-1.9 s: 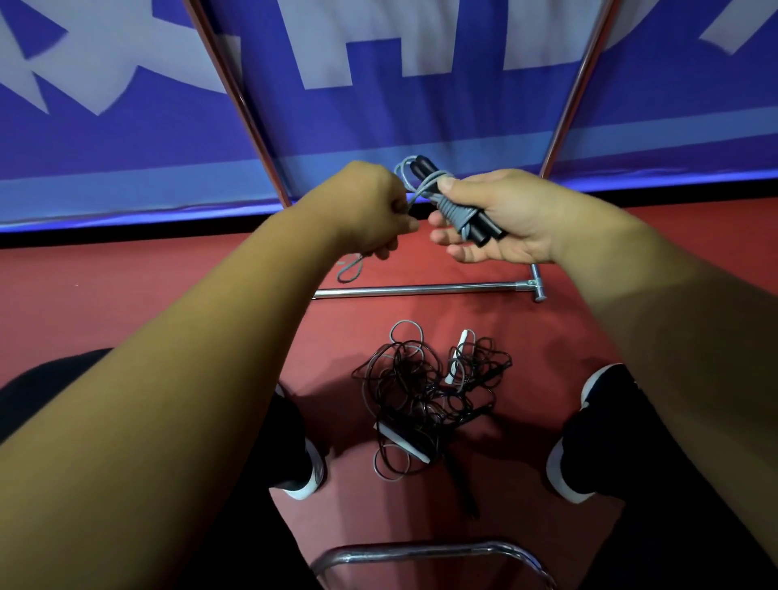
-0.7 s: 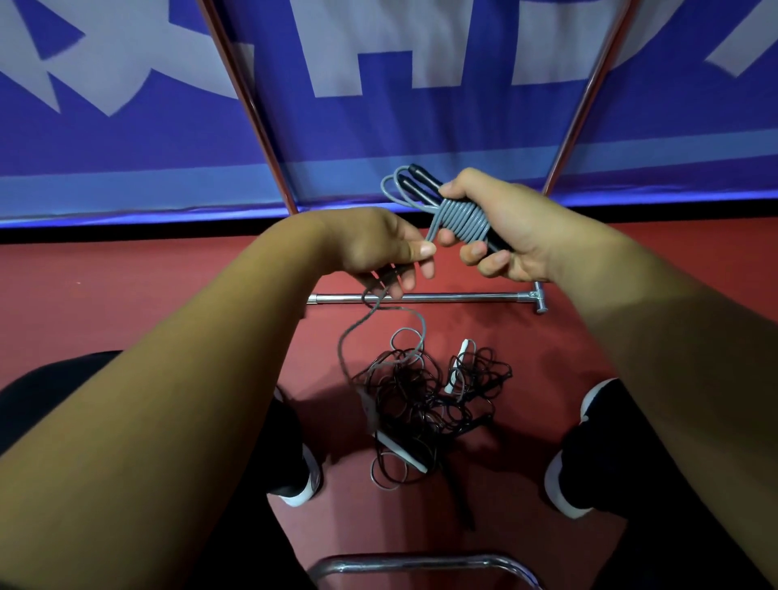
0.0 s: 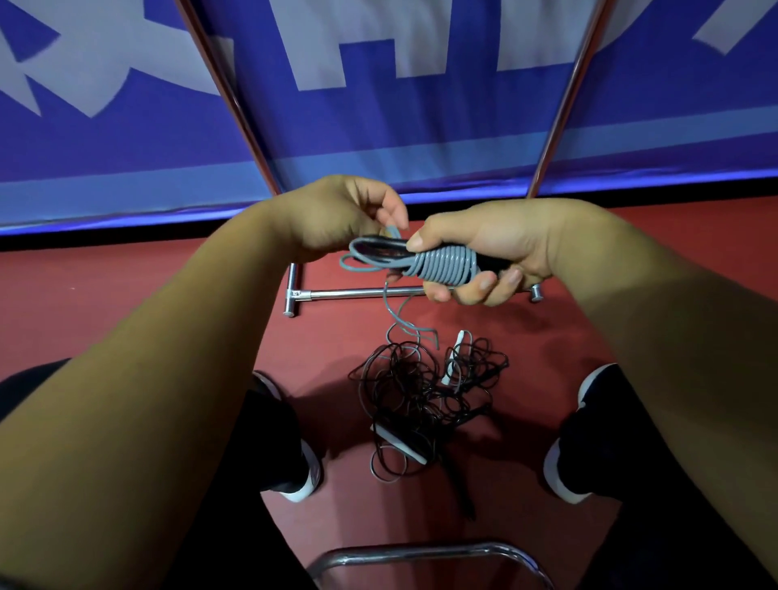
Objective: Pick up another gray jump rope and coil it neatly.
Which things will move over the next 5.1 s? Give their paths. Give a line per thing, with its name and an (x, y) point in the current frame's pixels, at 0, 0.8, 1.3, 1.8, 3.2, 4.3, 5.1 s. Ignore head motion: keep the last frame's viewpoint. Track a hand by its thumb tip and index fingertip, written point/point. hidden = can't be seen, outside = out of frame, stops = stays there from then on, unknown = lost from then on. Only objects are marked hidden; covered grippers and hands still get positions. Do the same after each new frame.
gray jump rope with black handles: (442, 264) (427, 216) (452, 210) (434, 216) (455, 246) (460, 212) (476, 186)
left hand: (384, 247)/(400, 232) (397, 238)/(401, 255) (406, 189)/(411, 214) (416, 245)/(401, 257) (402, 237)/(415, 227) (416, 155)/(413, 181) (382, 210)/(384, 220)
right hand: (409, 248)/(412, 280) (428, 230)/(441, 240) (434, 194)/(426, 205) (414, 183)/(411, 216) (435, 213)/(438, 243) (445, 171)/(442, 197) (470, 155)/(461, 177)

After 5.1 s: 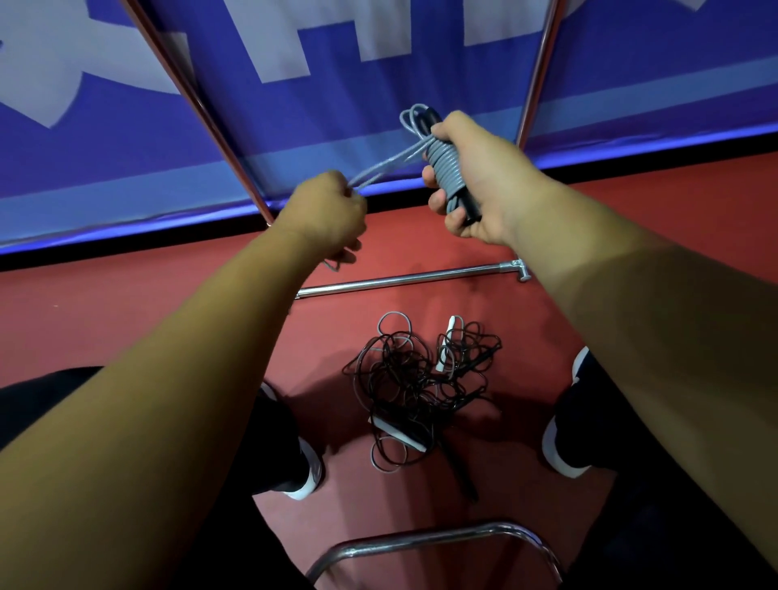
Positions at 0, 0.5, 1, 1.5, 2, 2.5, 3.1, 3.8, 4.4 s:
gray jump rope with black handles: (445, 167) (449, 193) (460, 189) (429, 187) (465, 183) (440, 173) (429, 181) stops
left hand: (353, 200)/(355, 209) (352, 137)/(327, 144) (425, 234)/(400, 245) (351, 142)/(365, 179) (340, 187)/(355, 188) (364, 185)/(398, 193) (394, 167)/(382, 198) (383, 189)/(381, 202) (406, 185)/(416, 209)
right hand: (435, 135)/(429, 158) (436, 164)/(436, 189) (450, 151)/(448, 177) (416, 153)/(413, 169) (461, 144)/(457, 163) (425, 136)/(419, 152) (411, 147)/(406, 167) (406, 146)/(405, 167) (400, 142)/(402, 162)

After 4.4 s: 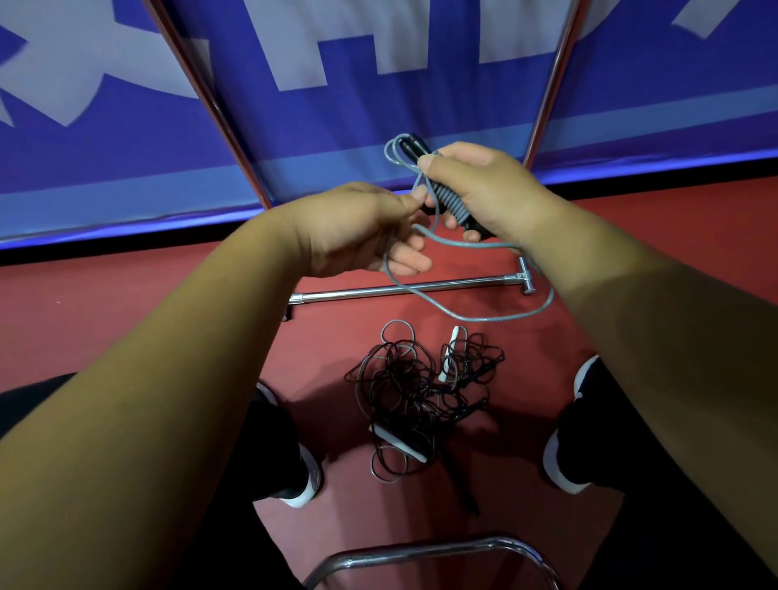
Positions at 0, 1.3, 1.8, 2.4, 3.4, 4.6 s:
gray jump rope with black handles: (446, 197) (439, 209) (453, 184) (448, 180) (465, 176) (443, 273)
left hand: (424, 197)/(433, 222) (400, 214)/(399, 245) (470, 253)/(436, 151) (468, 238)/(448, 156) (439, 174)/(419, 192) (395, 216)/(405, 219)
right hand: (421, 156)/(420, 175) (410, 166)/(410, 204) (451, 138)/(426, 174) (450, 142)/(422, 171) (454, 134)/(438, 169) (396, 259)/(401, 280)

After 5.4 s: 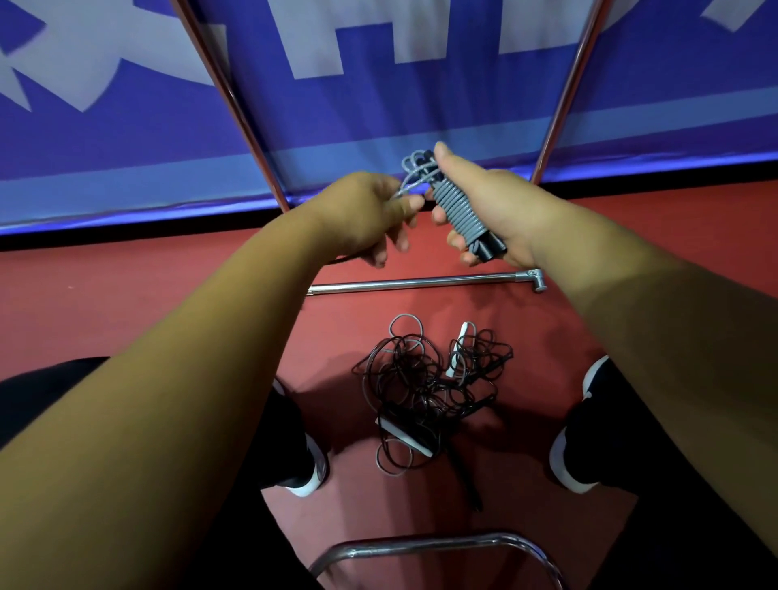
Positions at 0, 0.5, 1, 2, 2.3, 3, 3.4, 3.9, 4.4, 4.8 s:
gray jump rope with black handles: (459, 210) (477, 186) (457, 212) (469, 235) (459, 224) (467, 196) (450, 254) (462, 277) (458, 223) (442, 222)
left hand: (416, 200)/(408, 224) (417, 199)/(435, 207) (403, 214)/(405, 231) (424, 200)/(414, 216) (412, 204)/(409, 222) (419, 195)/(421, 195) (385, 240)/(404, 239) (419, 230)/(426, 224) (421, 190)/(425, 177) (410, 187)/(409, 183)
right hand: (434, 147)/(426, 200) (458, 132)/(446, 176) (419, 166)/(416, 212) (435, 220)/(434, 221) (421, 184)/(423, 213) (431, 142)/(428, 193) (402, 224)/(403, 271) (405, 256)/(412, 271) (435, 151)/(424, 201) (421, 162)/(422, 193)

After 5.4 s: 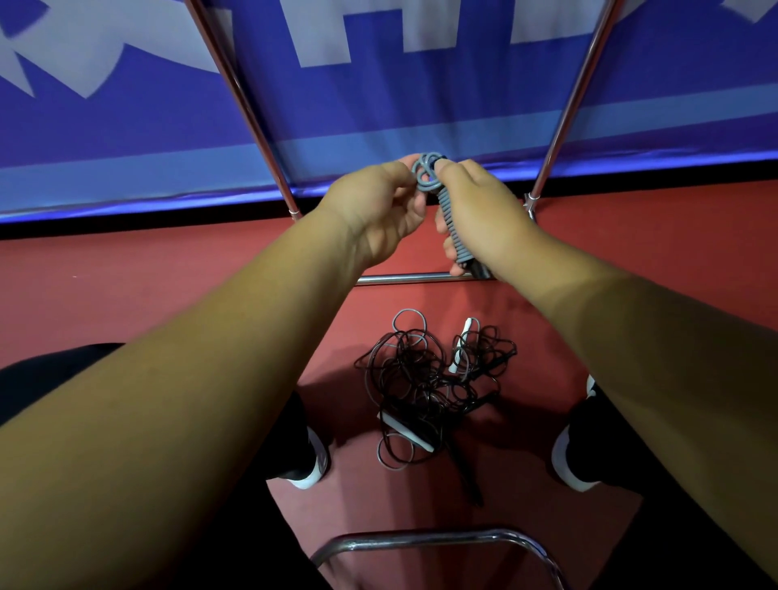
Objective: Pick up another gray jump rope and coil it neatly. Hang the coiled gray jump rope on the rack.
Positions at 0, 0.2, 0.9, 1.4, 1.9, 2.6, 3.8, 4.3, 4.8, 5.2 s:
gray jump rope with black handles: (449, 219) (453, 222) (449, 222) (447, 213) (436, 212) (460, 234) (452, 212) (445, 232) (434, 228) (388, 91)
left hand: (412, 188)/(429, 166) (414, 190)/(435, 167) (417, 197)/(419, 179) (425, 190)/(432, 195) (425, 198)/(422, 194) (427, 190)/(430, 188) (424, 154)/(430, 161) (420, 164)/(418, 172) (411, 154)/(416, 154) outside
right hand: (438, 163)/(433, 189) (444, 164)/(429, 190) (440, 167)/(434, 197) (444, 169)/(447, 203) (437, 174)/(438, 213) (428, 179)/(435, 212) (411, 217)/(443, 241) (418, 260)/(447, 260) (427, 169)/(425, 167) outside

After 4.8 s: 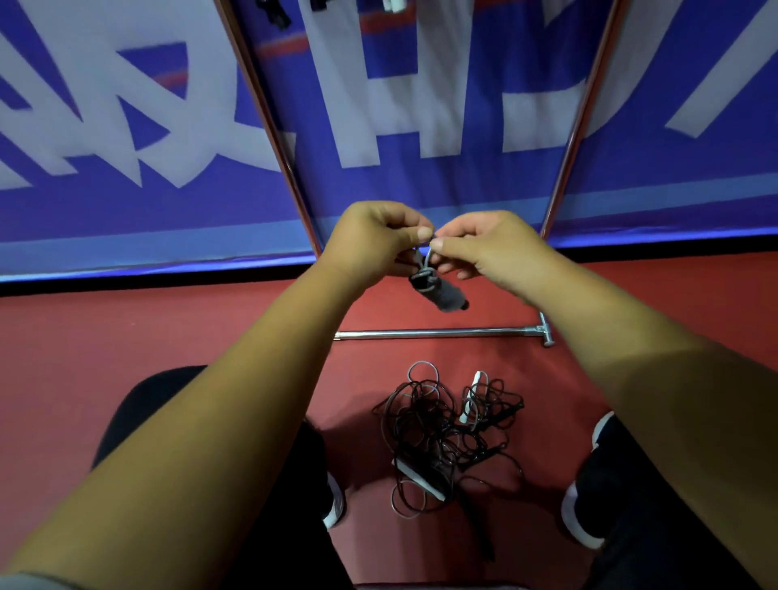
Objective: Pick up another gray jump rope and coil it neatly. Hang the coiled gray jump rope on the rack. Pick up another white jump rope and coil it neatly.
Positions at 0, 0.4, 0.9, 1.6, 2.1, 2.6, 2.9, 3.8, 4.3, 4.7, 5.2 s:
gray jump rope with black handles: (439, 290) (408, 219) outside outside outside outside outside hidden hidden hidden hidden
white jump rope: (472, 397) (472, 397) (472, 397) (472, 397) (472, 397) (472, 397) (472, 397) (472, 397) (472, 397) (488, 400) (483, 410)
tangled black jump rope: (435, 431) (435, 431) (435, 431) (435, 431) (435, 431) (435, 431) (435, 431) (435, 431) (464, 400) (465, 414) (466, 431)
left hand: (423, 238)/(427, 238) (383, 166)/(395, 149) outside outside outside outside outside (444, 380)/(443, 387) (467, 396)/(468, 382) (478, 427)/(486, 430) (464, 440)/(462, 452)
right hand: (434, 248)/(433, 246) (412, 146)/(412, 151) outside outside outside outside outside (476, 392)/(477, 393) (488, 411)/(484, 402) (491, 413)/(488, 403) (494, 415)/(490, 424)

